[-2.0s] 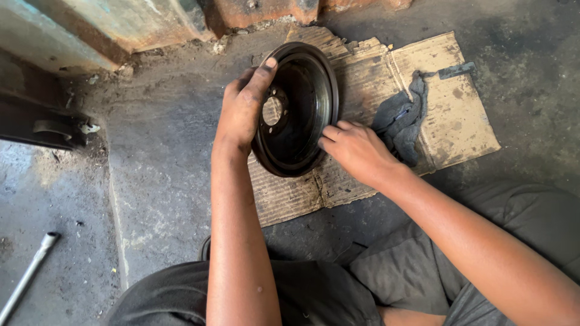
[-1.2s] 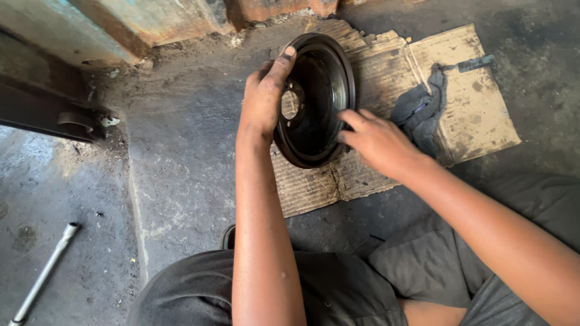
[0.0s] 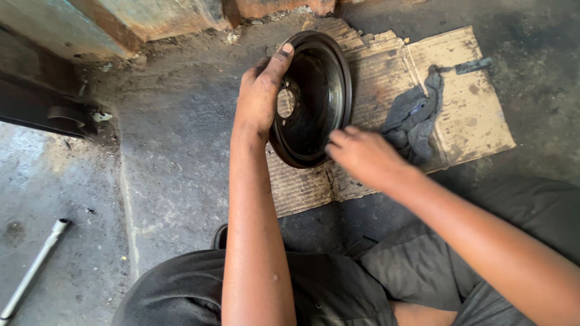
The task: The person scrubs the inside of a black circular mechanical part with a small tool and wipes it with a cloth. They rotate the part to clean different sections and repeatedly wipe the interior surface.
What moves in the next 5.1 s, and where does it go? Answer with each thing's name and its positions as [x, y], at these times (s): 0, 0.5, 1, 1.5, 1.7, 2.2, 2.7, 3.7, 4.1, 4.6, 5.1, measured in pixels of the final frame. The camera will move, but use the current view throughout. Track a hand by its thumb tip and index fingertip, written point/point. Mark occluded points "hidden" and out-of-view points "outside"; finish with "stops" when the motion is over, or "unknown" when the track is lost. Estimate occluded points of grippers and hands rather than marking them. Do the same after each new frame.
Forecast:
left hand: [285, 48]/[266, 59] [291, 56]/[285, 55] [282, 53]/[285, 54] [285, 57]/[287, 57] [284, 54]/[287, 51] [281, 51]/[281, 54] [279, 52]/[286, 55] [285, 51]/[282, 49] [283, 51]/[279, 48] stops
right hand: [349, 154]/[333, 146] [350, 164]/[334, 154] [353, 147]/[337, 143] [327, 163]/[322, 159] [336, 163]/[320, 157] [329, 152]/[322, 156] [354, 147]/[341, 144] [332, 147]/[331, 152] [326, 164]/[322, 165] [336, 163]/[322, 160] [341, 153]/[329, 157]

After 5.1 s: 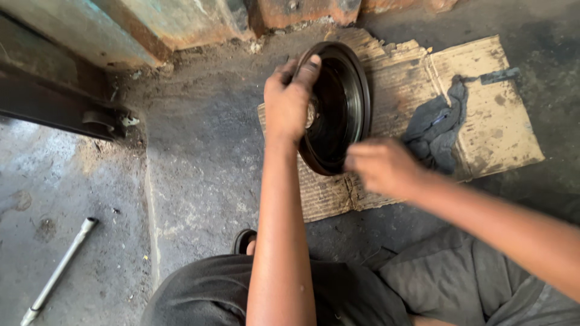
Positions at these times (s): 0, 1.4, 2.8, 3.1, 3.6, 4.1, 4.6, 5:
right hand: [364, 163]/[353, 166] [371, 169]/[355, 160] [371, 167]/[357, 161] [381, 162]/[360, 157] [375, 148]/[366, 145] [374, 155]/[374, 149] [366, 169]/[361, 167] [367, 171]/[363, 163]

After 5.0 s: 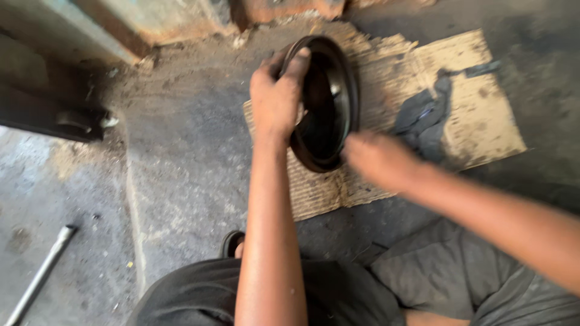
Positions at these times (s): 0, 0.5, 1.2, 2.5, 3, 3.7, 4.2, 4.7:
black metal brake drum: [320, 104] [315, 106] [318, 104] [323, 104] [325, 99] [326, 98] [326, 93] [320, 108]
left hand: [302, 51]/[297, 50] [294, 56]/[289, 56] [299, 52]/[293, 51] [312, 55]/[305, 49] [313, 49]/[308, 45] [315, 48]/[307, 47] [311, 43]/[305, 46] [304, 62]/[300, 62]
right hand: [358, 164]/[353, 157] [350, 178]/[340, 169] [359, 154]/[350, 152] [365, 146]/[363, 142] [355, 163]/[355, 161] [356, 159]/[360, 159] [358, 170]/[353, 157] [354, 152]/[355, 149]

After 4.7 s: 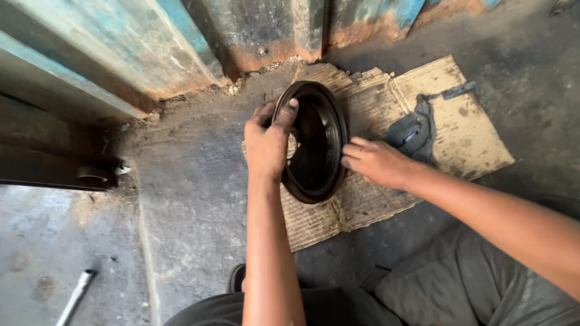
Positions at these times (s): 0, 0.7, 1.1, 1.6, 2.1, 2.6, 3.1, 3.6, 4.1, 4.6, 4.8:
black metal brake drum: [311, 142] [313, 135] [314, 137] [321, 135] [320, 134] [321, 133] [321, 128] [320, 130] stops
small brown piece of sandpaper: hidden hidden hidden [389, 142] [370, 155] [371, 160] [371, 160] [370, 159] [353, 152] [346, 166] [347, 166]
left hand: [291, 104]/[289, 101] [294, 93]/[292, 90] [291, 97]/[290, 93] [308, 109]/[308, 91] [308, 106]/[308, 89] [309, 109]/[310, 94] [305, 105]/[307, 88] [302, 105]/[305, 86] [300, 97]/[301, 83] stops
right hand: [351, 175]/[352, 173] [351, 178]/[353, 177] [364, 151]/[356, 148] [400, 132]/[399, 136] [379, 150]/[373, 140] [388, 209]/[377, 205] [400, 205]/[388, 207] [367, 152]/[378, 146] [358, 157]/[363, 147] [356, 167]/[349, 158] [358, 168]/[350, 160]

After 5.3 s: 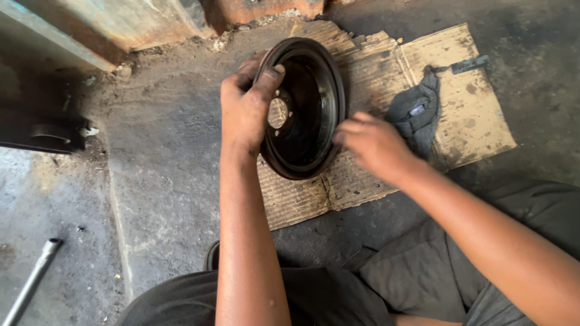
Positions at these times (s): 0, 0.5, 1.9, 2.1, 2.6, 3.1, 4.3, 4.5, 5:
left hand: [276, 68]/[279, 53] [283, 68]/[286, 57] [289, 84]/[292, 49] [289, 85]/[292, 50] [289, 83]/[292, 49] [290, 80]/[292, 45] [292, 81]/[291, 54] [292, 80]/[292, 51] [289, 83]/[292, 47]
right hand: [350, 137]/[331, 137] [330, 181]/[319, 172] [333, 159]/[328, 157] [342, 158]/[332, 153] [349, 157]/[338, 152] [340, 170]/[321, 164] [352, 148]/[350, 145] [346, 170]/[337, 163] [397, 91]/[394, 87]

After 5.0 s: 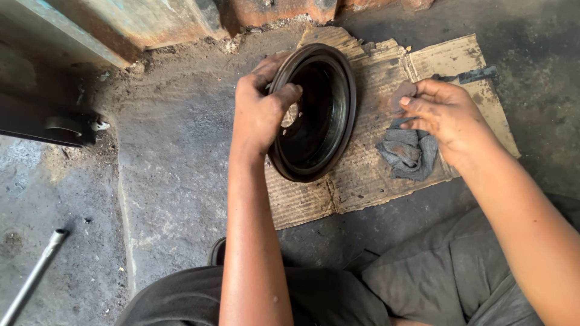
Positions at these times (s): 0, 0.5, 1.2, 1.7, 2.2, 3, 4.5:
black metal brake drum: [311, 113] [295, 135] [320, 93] [314, 92] [317, 92] [314, 93] [319, 91]
small brown piece of sandpaper: [401, 97] [383, 107] [381, 111] hidden hidden hidden hidden
left hand: [295, 91]/[299, 57] [262, 115]/[261, 91] [288, 101]/[271, 94] [283, 107]/[285, 54] [286, 102]/[285, 54] [288, 101]/[287, 52] [289, 99]/[291, 49]
right hand: [400, 101]/[397, 97] [386, 111]/[380, 98] [385, 114]/[377, 106] [358, 124]/[351, 120] [342, 167]/[328, 157] [372, 107]/[368, 105] [365, 135]/[352, 129]

